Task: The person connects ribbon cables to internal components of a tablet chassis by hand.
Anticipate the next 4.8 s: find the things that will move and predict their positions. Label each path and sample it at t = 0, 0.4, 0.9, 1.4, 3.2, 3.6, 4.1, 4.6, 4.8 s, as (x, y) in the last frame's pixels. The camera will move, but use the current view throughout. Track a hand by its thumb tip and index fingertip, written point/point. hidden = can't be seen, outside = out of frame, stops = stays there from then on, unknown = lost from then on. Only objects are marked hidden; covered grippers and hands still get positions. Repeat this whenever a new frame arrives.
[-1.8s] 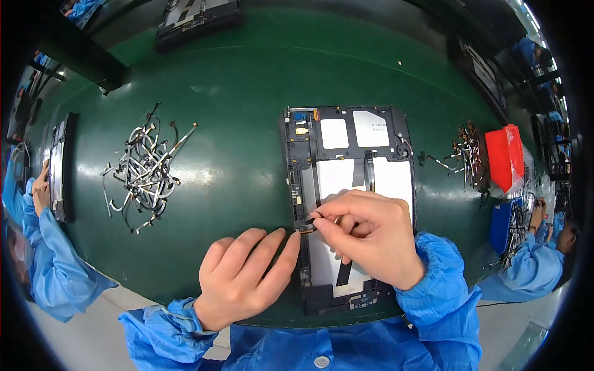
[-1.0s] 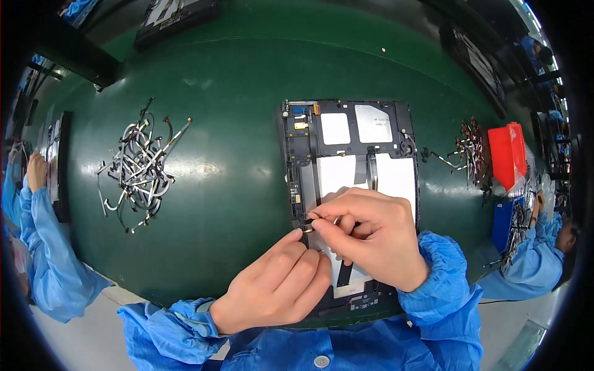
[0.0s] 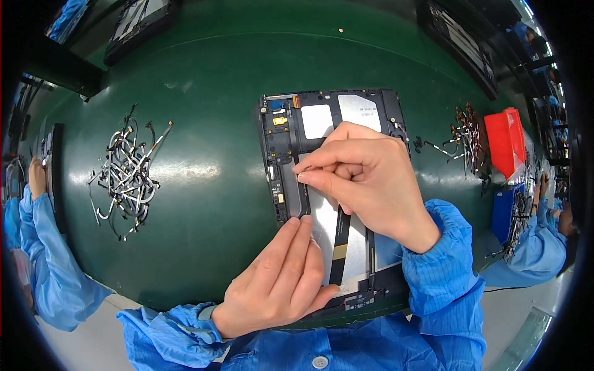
open black tablet chassis: (338, 199) (338, 199) (338, 199) (338, 199) (338, 199) (338, 199) (342, 207) (371, 203) (337, 188)
right hand: (308, 177)/(306, 168) (308, 173)/(301, 166) (305, 161)/(305, 152) (304, 162)/(304, 153) (311, 178)/(305, 159) (328, 199)/(309, 161) (413, 212)/(423, 165) (447, 240)/(478, 172) (444, 188)/(452, 113)

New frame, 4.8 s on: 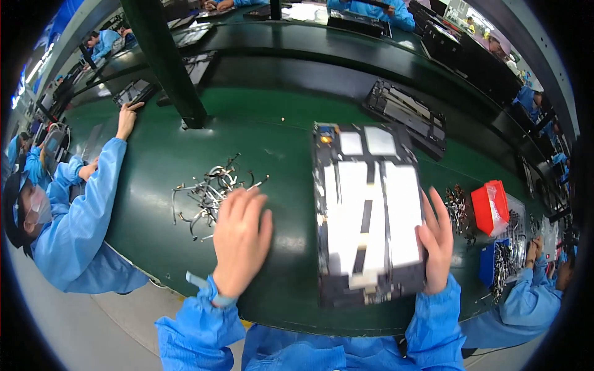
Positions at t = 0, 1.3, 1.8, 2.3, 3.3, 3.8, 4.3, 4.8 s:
open black tablet chassis: (368, 213) (329, 69) stops
open black tablet chassis: (406, 113) (380, 107) (374, 98) (377, 203) (376, 233) stops
thin black ribbon cable: hidden hidden hidden (261, 187) (345, 202) (357, 197) (382, 235) (396, 250)
left hand: (264, 214)/(262, 199) (241, 191)/(242, 187) (249, 193)/(250, 190) (256, 202)/(255, 201) (350, 195)/(347, 201) (350, 196)/(354, 197) (381, 227)/(388, 228) (380, 216)/(393, 228)
right hand: (420, 227)/(430, 190) (396, 123)/(423, 116) (407, 100)/(405, 105) (404, 156)/(389, 149) (414, 193)/(412, 176) (416, 225)/(419, 215) (381, 259)/(386, 227) (418, 257)/(411, 253)

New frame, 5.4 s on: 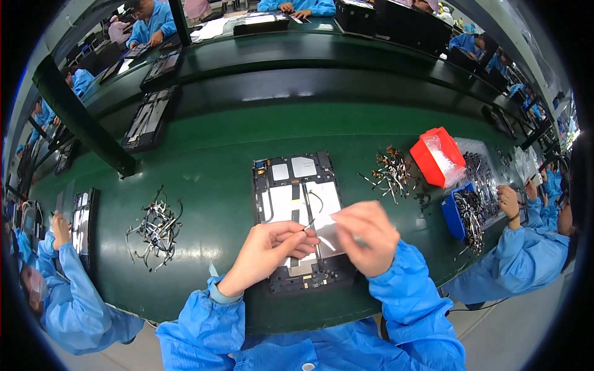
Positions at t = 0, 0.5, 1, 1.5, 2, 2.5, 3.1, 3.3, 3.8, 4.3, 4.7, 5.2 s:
thin black ribbon cable: (317, 211) (314, 229) (314, 218) (318, 231) (322, 240) (327, 212) (312, 215) (304, 229) (292, 260) (275, 204) (276, 211) (275, 211)
left hand: (305, 235)/(314, 237) (312, 245)/(316, 236) (315, 247)/(323, 230) (316, 239)/(322, 233) (319, 247)/(320, 239) (311, 238)/(318, 233) (304, 234)/(311, 231) (299, 250)/(308, 244) (287, 278)/(294, 268) (243, 233)/(252, 223) (248, 239)/(259, 225) (249, 245)/(259, 232)
right hand: (339, 229)/(335, 215) (321, 241)/(319, 231) (328, 234)/(323, 223) (333, 230)/(330, 223) (327, 236)/(324, 229) (447, 148)/(445, 143) (434, 145)/(432, 136) (358, 215)/(345, 187) (305, 259)/(289, 254) (274, 211)/(272, 203) (276, 217)/(272, 201) (276, 220)/(272, 203)

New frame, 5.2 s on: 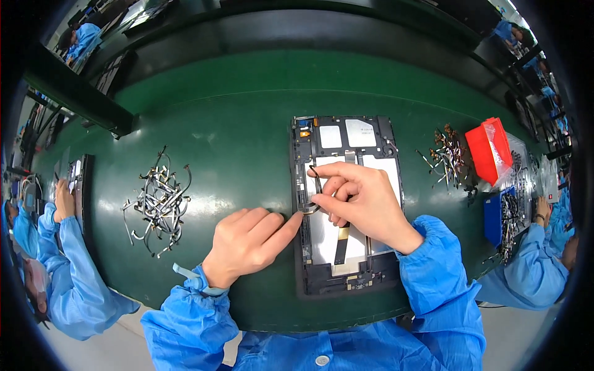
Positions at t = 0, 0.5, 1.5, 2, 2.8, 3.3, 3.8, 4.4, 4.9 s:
left hand: (279, 229)/(295, 216) (278, 230)/(288, 220) (312, 237)/(315, 227) (316, 238)/(317, 228) (314, 237)/(314, 227) (322, 244)/(317, 229) (313, 250)/(309, 235) (282, 221)/(294, 207) (260, 209)/(270, 196)
right hand: (318, 200)/(313, 176) (318, 199)/(312, 175) (321, 175)/(321, 168) (322, 170)/(323, 165) (318, 165)/(321, 159) (334, 203)/(323, 185) (343, 226)/(333, 210) (337, 221)/(328, 213) (409, 229)/(404, 202)

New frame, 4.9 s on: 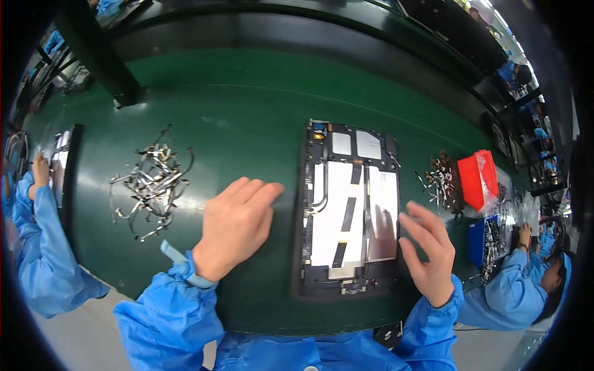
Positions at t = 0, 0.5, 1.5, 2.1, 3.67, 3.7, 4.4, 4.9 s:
open black tablet chassis: (350, 209) (354, 205) (384, 44) stops
bunch of gold-tipped flex cables: (440, 181) (440, 181) (440, 181) (436, 180) (412, 203) (413, 203) (404, 218) (405, 225)
left hand: (266, 205)/(280, 193) (285, 242)/(285, 238) (214, 149)/(208, 122) (291, 124)/(289, 106) (414, 251)/(426, 225) (414, 251)/(426, 224) (350, 231)/(364, 214) (365, 224)/(375, 205)
right hand: (406, 243)/(405, 216) (399, 264)/(416, 227) (307, 108)/(309, 71) (395, 215)/(406, 183) (435, 217)/(439, 207) (436, 218)/(439, 208) (419, 207)/(424, 186) (443, 239)/(445, 227)

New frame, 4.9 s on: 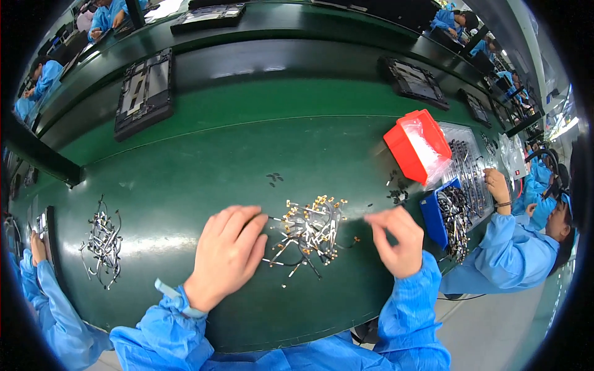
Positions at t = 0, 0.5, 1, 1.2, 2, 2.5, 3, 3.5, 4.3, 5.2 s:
bunch of gold-tipped flex cables: (309, 230) (308, 230) (299, 236) (292, 229) stops
small black pad: hidden hidden hidden hidden (362, 206) (326, 220) (327, 220) (327, 220) (329, 213) (329, 213)
left hand: (261, 241)/(263, 220) (286, 262)/(291, 250) (274, 240)/(274, 231) (313, 258)/(318, 237) (325, 267)/(328, 242) (325, 266)/(322, 247) (330, 267)/(323, 248) (330, 268)/(326, 247) (328, 265)/(321, 246) (333, 266)/(323, 246)
right hand: (374, 229)/(369, 217) (346, 231)/(339, 214) (330, 219)/(315, 209) (394, 183)/(391, 174) (370, 214)/(370, 203) (332, 223)/(334, 217) (339, 235)/(334, 219) (337, 236)/(332, 223) (351, 215)/(340, 199) (343, 191)/(346, 187)

